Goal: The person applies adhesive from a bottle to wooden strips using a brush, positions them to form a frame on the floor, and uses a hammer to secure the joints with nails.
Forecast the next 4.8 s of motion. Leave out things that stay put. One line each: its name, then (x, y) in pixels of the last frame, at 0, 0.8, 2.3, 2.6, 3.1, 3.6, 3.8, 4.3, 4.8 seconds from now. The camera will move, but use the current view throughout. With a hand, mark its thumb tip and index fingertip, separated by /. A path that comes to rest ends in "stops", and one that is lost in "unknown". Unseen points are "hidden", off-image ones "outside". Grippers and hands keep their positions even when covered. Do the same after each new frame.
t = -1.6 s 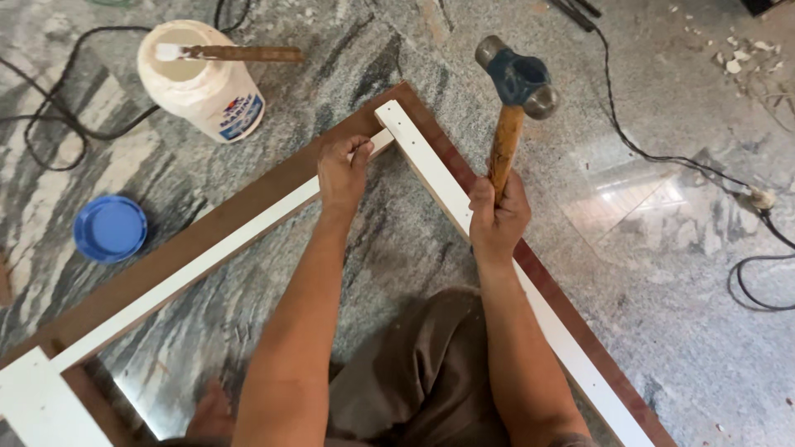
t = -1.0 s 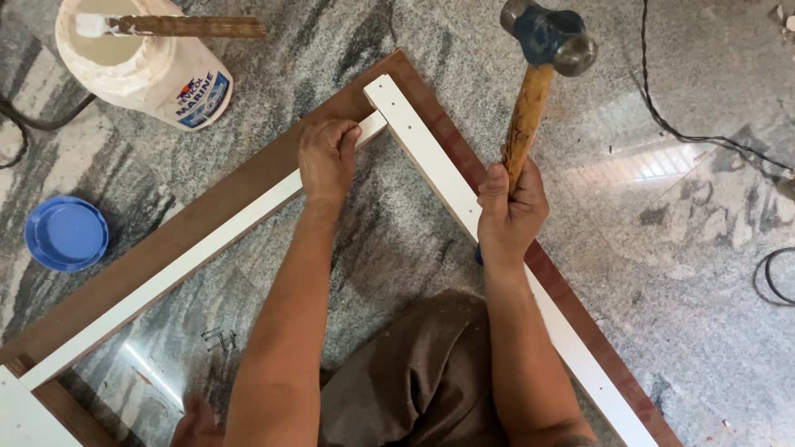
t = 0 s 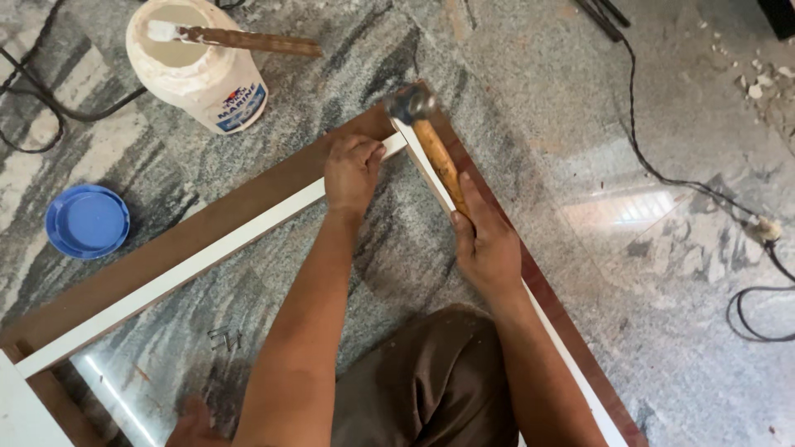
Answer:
ball-peen hammer with wooden handle: (435, 149) (423, 161) (456, 171) (448, 172) (438, 157) (448, 157) (438, 158) (434, 156) (476, 163)
left hand: (382, 148)/(380, 145) (382, 151)/(380, 150) (376, 172)/(367, 152) (376, 171)/(365, 155) (380, 171)/(371, 161) stops
right hand: (455, 213)/(467, 175) (448, 218)/(451, 181) (471, 233)/(484, 201) (466, 233)/(476, 200) (464, 217)/(465, 179) (467, 214)/(464, 185) (466, 221)/(470, 187) (460, 221)/(461, 181) (486, 235)/(501, 197)

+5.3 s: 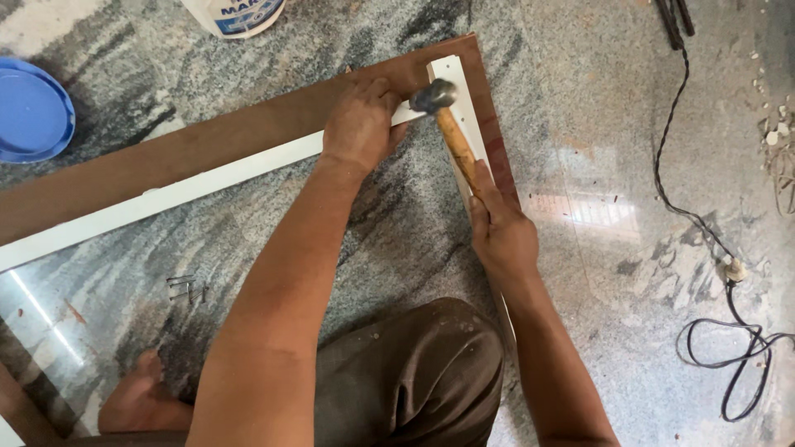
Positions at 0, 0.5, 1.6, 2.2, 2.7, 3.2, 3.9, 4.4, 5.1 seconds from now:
ball-peen hammer with wooden handle: (456, 137) (550, 130) (516, 189) (482, 168) (446, 147) (446, 137) (536, 134) (527, 180) (488, 179)
left hand: (400, 126)/(394, 108) (400, 126)/(393, 113) (402, 127)/(390, 108) (376, 140)/(365, 112) (364, 133)/(357, 120) (365, 140)/(359, 119) (369, 139)/(359, 122) (377, 138)/(363, 105) (329, 147)/(337, 126)
right hand: (476, 201)/(484, 163) (514, 202)/(531, 166) (500, 255)/(529, 230) (480, 233)/(502, 201) (467, 202)/(477, 162) (461, 198)/(471, 156) (496, 203)/(541, 175) (503, 237)/(540, 189) (464, 220)/(495, 183)

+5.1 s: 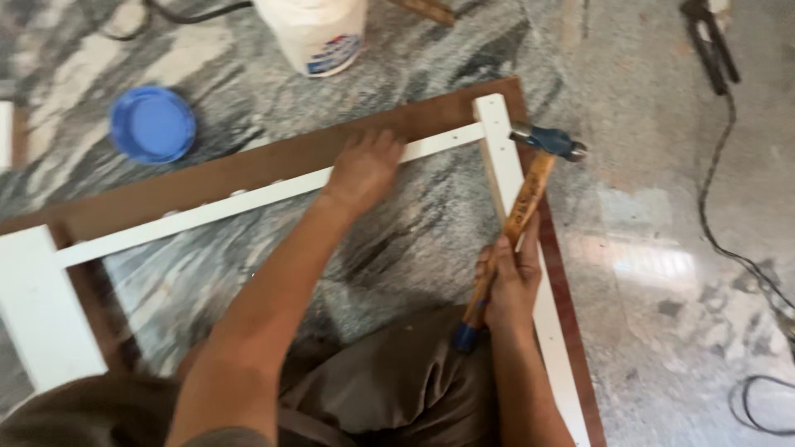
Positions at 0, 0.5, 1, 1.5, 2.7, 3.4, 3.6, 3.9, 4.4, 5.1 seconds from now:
ball-peen hammer with wooden handle: (528, 202) (523, 208) (512, 193) (506, 194) (499, 186) (495, 186) (440, 204) (345, 188) (343, 196) (353, 190)
small metal nail: hidden hidden hidden hidden (304, 166) (287, 177) (290, 179) stops
left hand: (385, 168)/(393, 151) (298, 188)/(290, 171) (297, 186)/(290, 162) (237, 247)/(242, 245) (308, 159)/(303, 149) (299, 175)/(286, 144) (300, 173)/(279, 139) (304, 174)/(287, 143) (305, 174)/(284, 141) (307, 176)/(276, 135)
right hand: (503, 238)/(535, 208) (500, 235)/(535, 201) (486, 232)/(524, 193) (477, 242)/(521, 201) (477, 241)/(518, 217) (476, 239)/(512, 214) (435, 250)/(451, 219) (379, 245)/(376, 207) (378, 245)/(370, 209) (391, 243)/(385, 208)

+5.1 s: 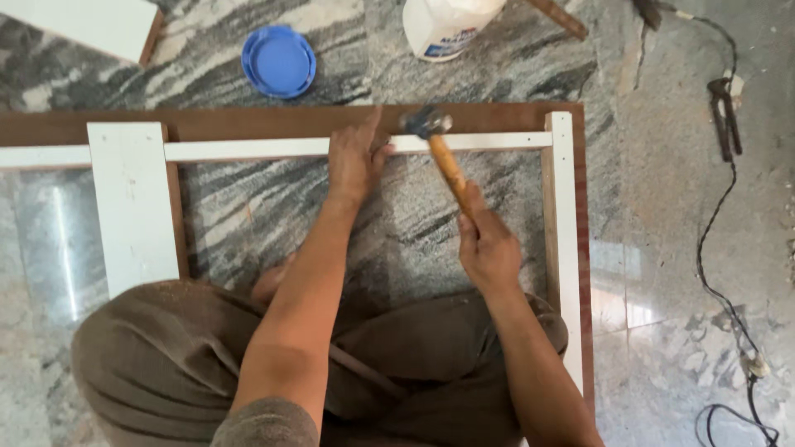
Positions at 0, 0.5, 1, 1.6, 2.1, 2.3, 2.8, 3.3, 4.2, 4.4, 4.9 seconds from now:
ball-peen hammer with wooden handle: (446, 161) (462, 161) (435, 169) (501, 161) (504, 180) (436, 164) (458, 159) (439, 171) (430, 172) (469, 158) (466, 157)
left hand: (392, 146)/(379, 102) (363, 160)/(355, 142) (367, 162)/(359, 144) (368, 163)/(359, 147) (368, 164)/(359, 148) (366, 163)/(360, 144) (367, 166)/(361, 143) (367, 165)/(358, 147) (365, 166)/(359, 142) (369, 164)/(362, 141) (360, 167)/(355, 145)
right hand: (464, 215)/(474, 181) (470, 215)/(485, 182) (455, 219)/(463, 185) (491, 219)/(513, 189) (483, 223)/(518, 196) (453, 216)/(457, 183) (466, 212)/(482, 179) (452, 221)/(465, 187) (451, 220)/(456, 186) (473, 213)/(492, 178) (471, 213)/(490, 179)

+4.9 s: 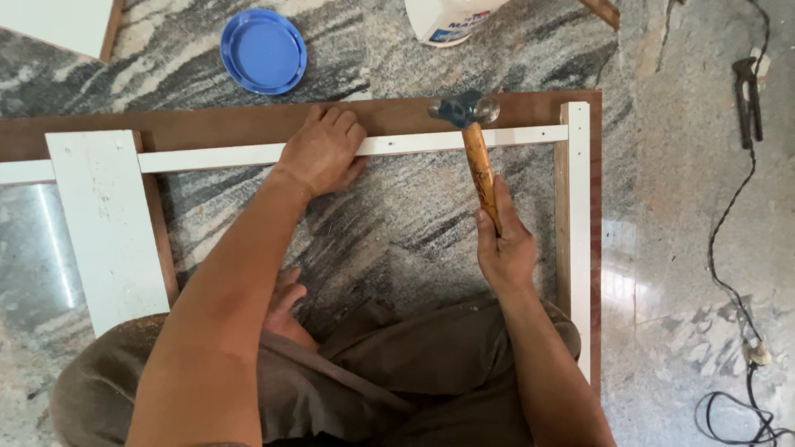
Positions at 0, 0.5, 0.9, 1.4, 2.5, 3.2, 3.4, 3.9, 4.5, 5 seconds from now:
ball-peen hammer with wooden handle: (477, 153) (449, 170) (434, 172) (455, 164) (567, 185) (442, 156) (464, 148) (451, 128) (440, 127) (436, 142)
left hand: (360, 162)/(353, 138) (363, 160)/(353, 141) (363, 159)/(356, 137) (364, 157)/(356, 138) (363, 164)/(356, 145) (363, 159)/(358, 139) (359, 160)/(356, 139) (315, 202)/(317, 199) (318, 213)/(313, 199) (183, 143)/(181, 125)
right hand: (482, 213)/(503, 178) (463, 225)/(477, 189) (453, 226)/(462, 190) (470, 218)/(480, 181) (517, 233)/(548, 203) (452, 215)/(459, 177) (466, 210)/(486, 174) (456, 186)/(478, 147) (447, 181)/(469, 143) (444, 194)/(465, 155)

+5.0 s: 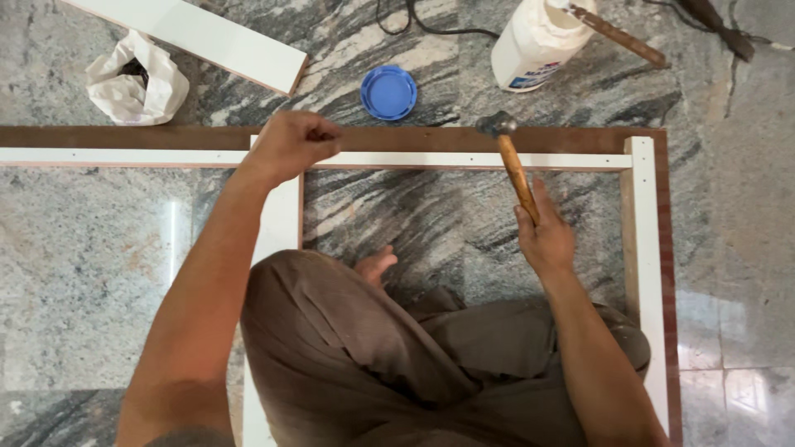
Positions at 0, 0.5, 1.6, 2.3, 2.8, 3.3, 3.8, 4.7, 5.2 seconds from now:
ball-peen hammer with wooden handle: (513, 165) (502, 186) (377, 178) (391, 155) (399, 149) (428, 176) (404, 183) (366, 183) (371, 176)
small metal nail: (339, 140) (334, 156) (339, 161) (339, 160) (339, 160) (339, 160) (339, 160) hidden hidden
left hand: (334, 147)/(334, 137) (335, 158)/(334, 153) (342, 169)/(337, 137) (331, 181)/(327, 155) (333, 181)/(329, 162) stops
right hand: (517, 209)/(537, 176) (493, 229)/(514, 194) (398, 222)/(397, 183) (412, 214)/(411, 174) (416, 210)/(417, 170) (440, 229)/(449, 191) (423, 235)/(427, 197) (393, 227)/(383, 189) (395, 225)/(387, 186)

